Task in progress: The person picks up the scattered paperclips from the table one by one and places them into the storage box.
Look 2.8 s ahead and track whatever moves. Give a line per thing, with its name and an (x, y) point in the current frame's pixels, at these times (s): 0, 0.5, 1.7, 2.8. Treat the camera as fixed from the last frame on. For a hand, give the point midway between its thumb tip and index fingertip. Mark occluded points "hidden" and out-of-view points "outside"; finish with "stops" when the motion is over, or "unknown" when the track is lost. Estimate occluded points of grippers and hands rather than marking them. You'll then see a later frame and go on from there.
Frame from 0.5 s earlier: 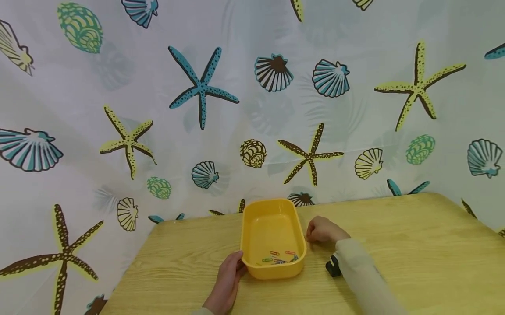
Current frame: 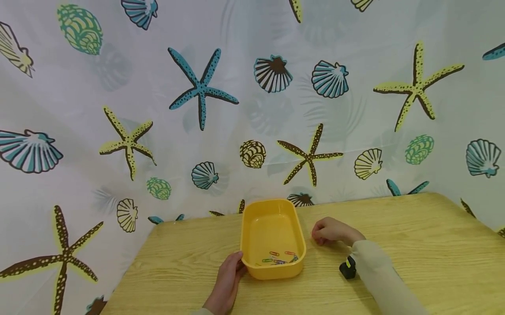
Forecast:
red paperclip: hidden (307, 233) (289, 227) (278, 237)
right hand: (312, 234) (307, 230) (289, 225) (279, 234)

